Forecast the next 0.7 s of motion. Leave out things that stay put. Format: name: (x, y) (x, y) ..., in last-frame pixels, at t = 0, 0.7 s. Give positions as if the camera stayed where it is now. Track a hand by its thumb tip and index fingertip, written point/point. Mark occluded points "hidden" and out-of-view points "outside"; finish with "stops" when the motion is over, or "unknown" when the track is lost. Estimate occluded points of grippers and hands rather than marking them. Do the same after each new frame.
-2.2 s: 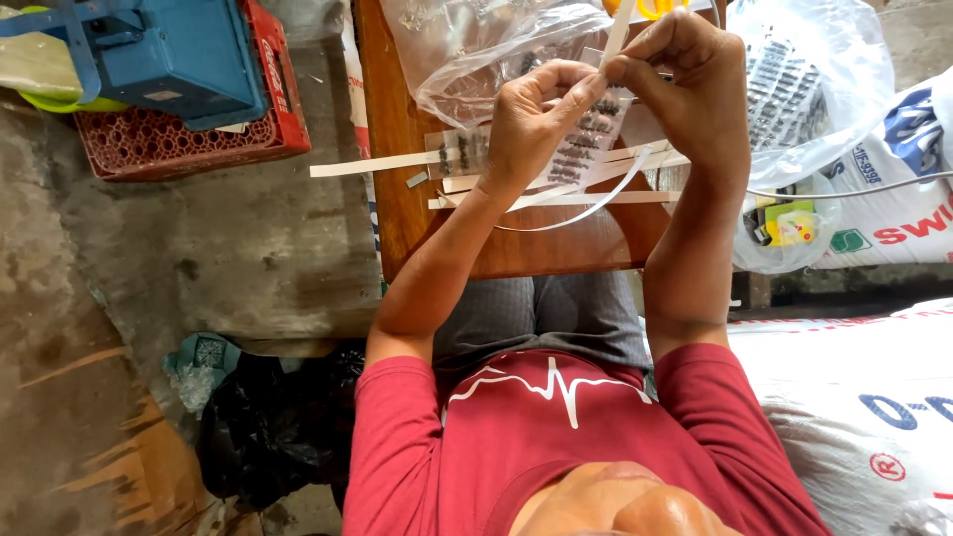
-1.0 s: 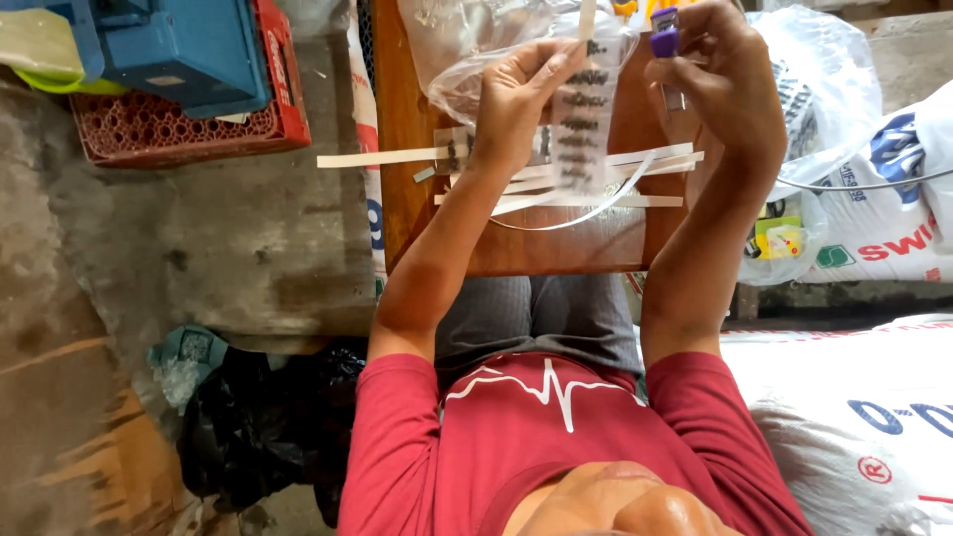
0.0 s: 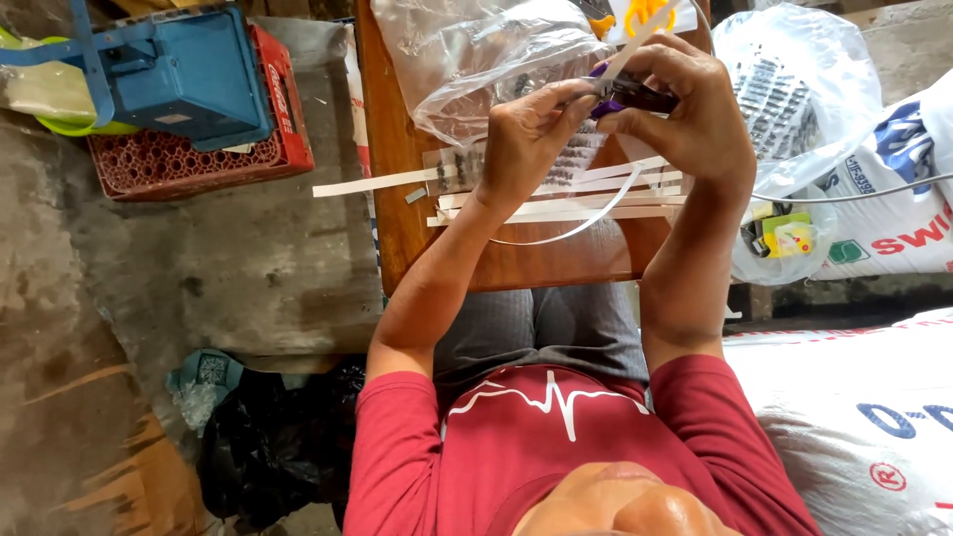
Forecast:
purple stapler: (628, 94) (609, 83)
right hand: (590, 124)/(609, 76) (578, 98)/(593, 67)

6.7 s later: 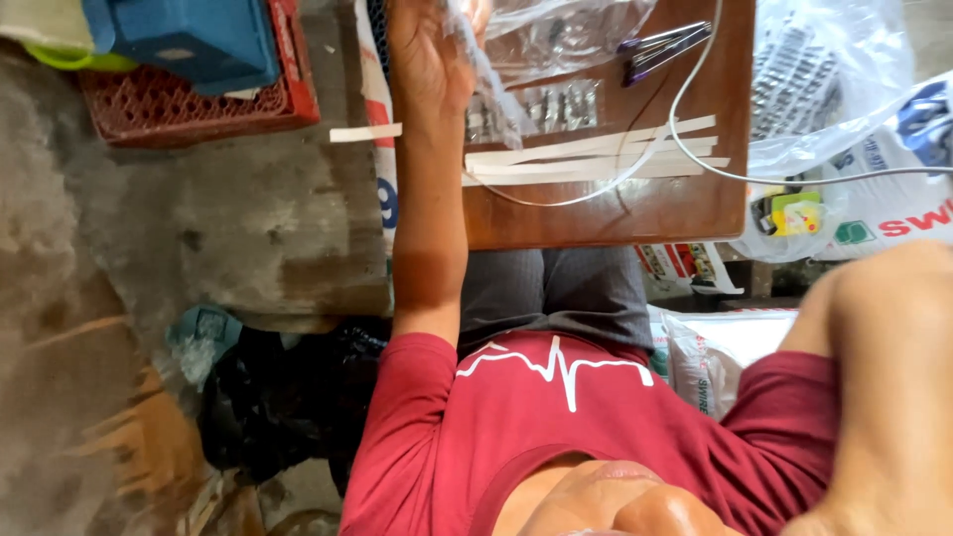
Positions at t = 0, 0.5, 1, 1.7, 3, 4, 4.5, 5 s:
paper strip with attached spice packets: (479, 67) (508, 68) (464, 81) (591, 101) (637, 101) (611, 101) (604, 96) (601, 90)
small clear spice packet: hidden hidden hidden (643, 15) (669, 36) (634, 55) (637, 35) (631, 27)
left hand: outside/(425, 3) outside outside/(425, 4) (583, 54)/(590, 50) (644, 61)/(646, 56) (629, 44)/(631, 38) (620, 39)/(624, 32) (614, 32)/(615, 22)
right hand: (611, 364)/(606, 383) (638, 61)/(634, 77) (538, 34)/outside outside (670, 9)/(690, 12) (630, 14)/(658, 15) outside (700, 7)/outside

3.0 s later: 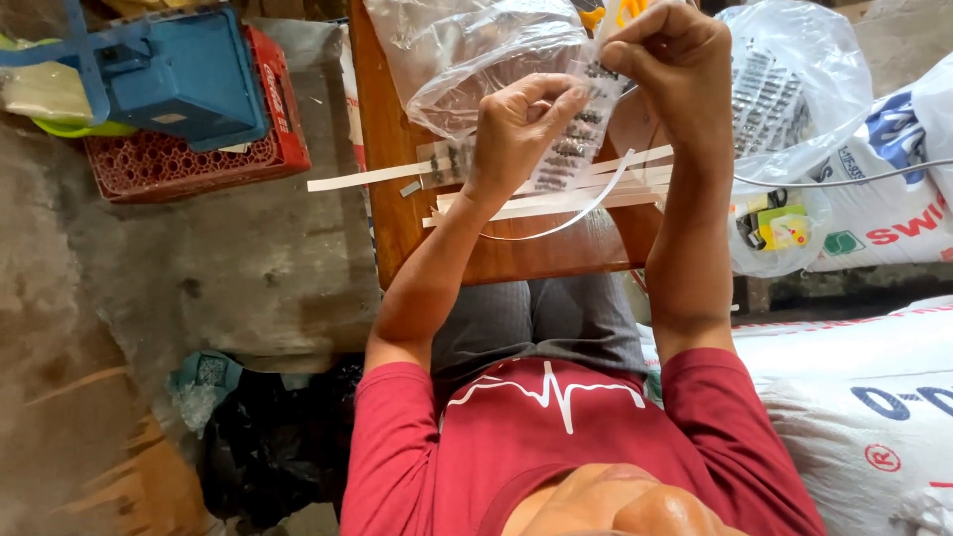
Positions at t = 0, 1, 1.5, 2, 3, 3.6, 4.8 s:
paper strip with attached spice packets: (581, 131) (559, 133) (551, 129) (549, 123) (551, 125) (549, 121) (558, 131)
purple stapler: (587, 93) (587, 93) (587, 93) (587, 93) (587, 93) (606, 93) (639, 29)
small clear spice packet: (603, 71) (575, 90) (574, 72) (569, 65) (569, 69) (566, 66) (577, 77)
left hand: (581, 95)/(584, 91) (567, 81)/(569, 75) (557, 77)/(562, 70) (552, 71)/(554, 61) (556, 74)/(558, 64) (550, 69)/(551, 61) (564, 80)/(569, 70)
right hand: (600, 47)/(619, 49) (568, 54)/(592, 53) (631, 21)/(623, 26) (636, 42)/(613, 26) (576, 46)/(592, 61) (606, 122)/(595, 82) (595, 55)/(630, 9)

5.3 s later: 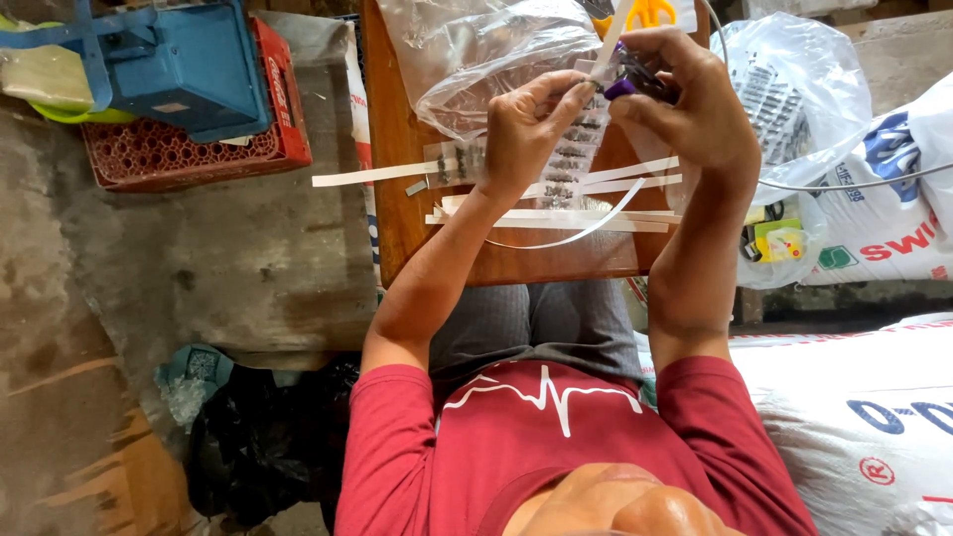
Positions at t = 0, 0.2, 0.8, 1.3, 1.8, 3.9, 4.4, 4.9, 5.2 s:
paper strip with attached spice packets: (575, 141) (579, 143) (580, 143) (577, 142) (572, 143) hidden hidden hidden (392, 158)
purple stapler: (636, 80) (631, 87) (633, 85) (627, 82) (622, 82) (624, 118) stops
bunch of white paper strips: (555, 211) (555, 211) (555, 211) (555, 211) (555, 211) (548, 214) (557, 182) stops
right hand: (612, 102)/(621, 47) (597, 115)/(617, 67) (594, 108)/(612, 73) (597, 101)/(606, 65) (597, 101)/(604, 63) (514, 236)/(523, 228) (533, 145)/(521, 152) (547, 105)/(522, 102) (587, 73)/(548, 62)

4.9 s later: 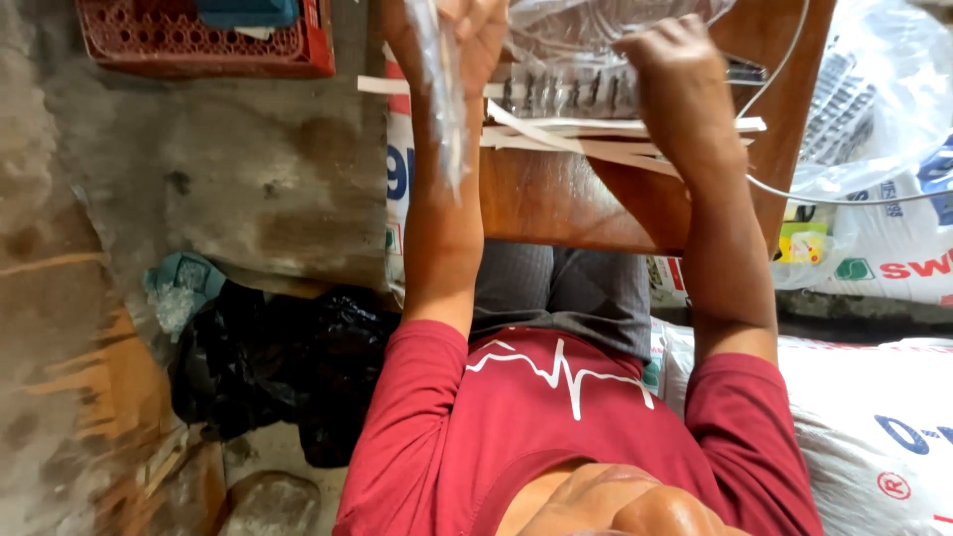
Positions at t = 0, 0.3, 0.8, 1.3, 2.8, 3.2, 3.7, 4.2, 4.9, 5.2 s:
paper strip with attached spice packets: hidden (484, 72) (561, 58) (640, 61) (652, 101) (690, 94) (695, 102) (683, 94) (695, 100) (691, 101)
small clear spice packet: hidden hidden hidden outside (762, 2) (760, 31) (750, 34) (785, 24) (748, 26) (742, 25)
right hand: (651, 44)/(623, 35) (697, 13)/outside outside outside outside (771, 3)/(775, 10) (762, 14)/(764, 3) (808, 6)/outside (757, 2)/(788, 12) (751, 2)/(781, 12)

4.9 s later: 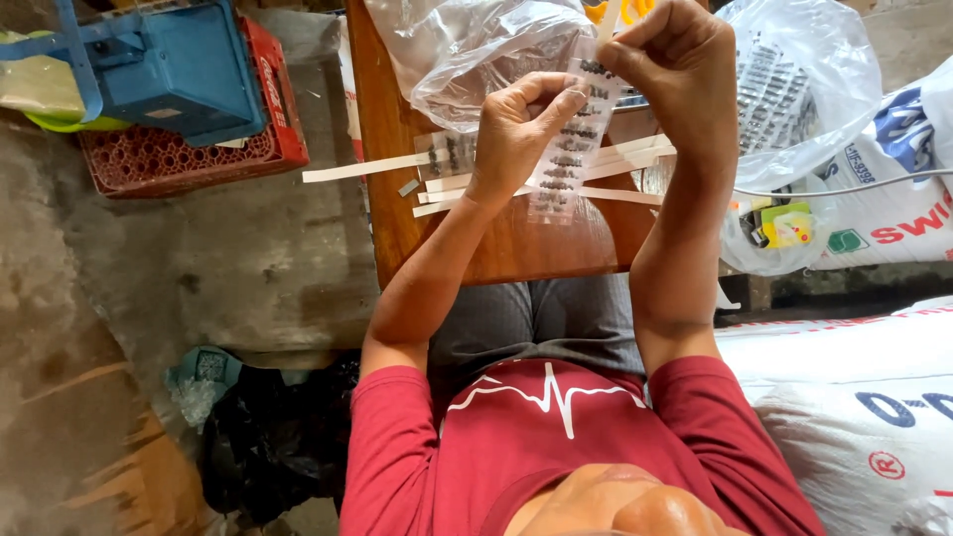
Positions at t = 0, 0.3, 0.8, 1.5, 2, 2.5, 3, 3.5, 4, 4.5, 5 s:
paper strip with attached spice packets: (573, 137) (571, 138) (565, 138) (556, 135) (556, 135) (552, 133) (552, 135) (558, 137) (556, 142) stops
purple stapler: (631, 101) (631, 101) (631, 101) (631, 101) (631, 101) (617, 99) (623, 37) (636, 24) (629, 63) (613, 84) (611, 79)
small clear spice packet: (596, 69) (593, 68) (581, 72) (585, 74) (578, 75) (573, 70) (573, 73) (582, 77) (584, 80) hidden hidden
left hand: (581, 94)/(584, 87) (580, 95)/(583, 87) (558, 80)/(569, 75) (563, 79)/(569, 77) (559, 78)/(566, 74) (552, 75)/(558, 71) (552, 77)/(558, 71) (560, 81)/(569, 74) (565, 85)/(568, 75) (579, 94)/(581, 79) (576, 93)/(580, 76)
right hand: (597, 48)/(623, 52) (595, 48)/(619, 52) (581, 52)/(607, 55) (608, 36)/(620, 37) (593, 46)/(606, 51) (614, 116)/(614, 82) (626, 69)/(629, 52) (597, 55)/outside (595, 96)/(604, 35) (575, 122)/(584, 65) (574, 110)/(585, 66)

